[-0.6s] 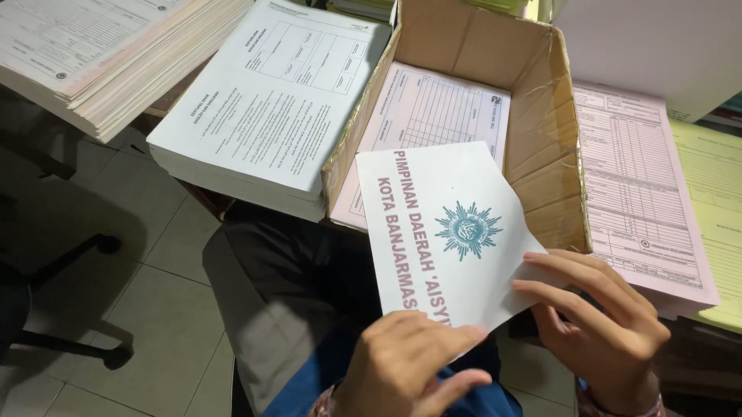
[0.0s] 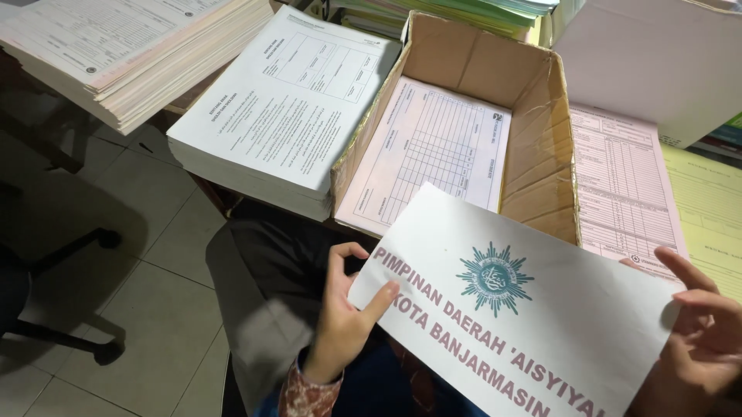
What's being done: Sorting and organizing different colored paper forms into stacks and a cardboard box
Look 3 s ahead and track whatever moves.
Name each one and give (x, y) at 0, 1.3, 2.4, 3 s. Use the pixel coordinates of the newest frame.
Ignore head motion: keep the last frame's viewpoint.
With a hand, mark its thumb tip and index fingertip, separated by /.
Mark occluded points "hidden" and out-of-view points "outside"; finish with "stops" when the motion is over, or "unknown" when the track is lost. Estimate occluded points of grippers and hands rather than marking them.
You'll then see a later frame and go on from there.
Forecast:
white sheet with teal emblem and maroon lettering: (504, 307) (249, 85) (275, 95) (275, 95)
left hand: (396, 286)/(366, 261) (282, 152)/(201, 119) (206, 119)/(172, 94) (377, 238)/(373, 233)
right hand: (655, 332)/(679, 305) (326, 102)/(325, 81) (324, 153)/(339, 160) (376, 61)/(386, 84)

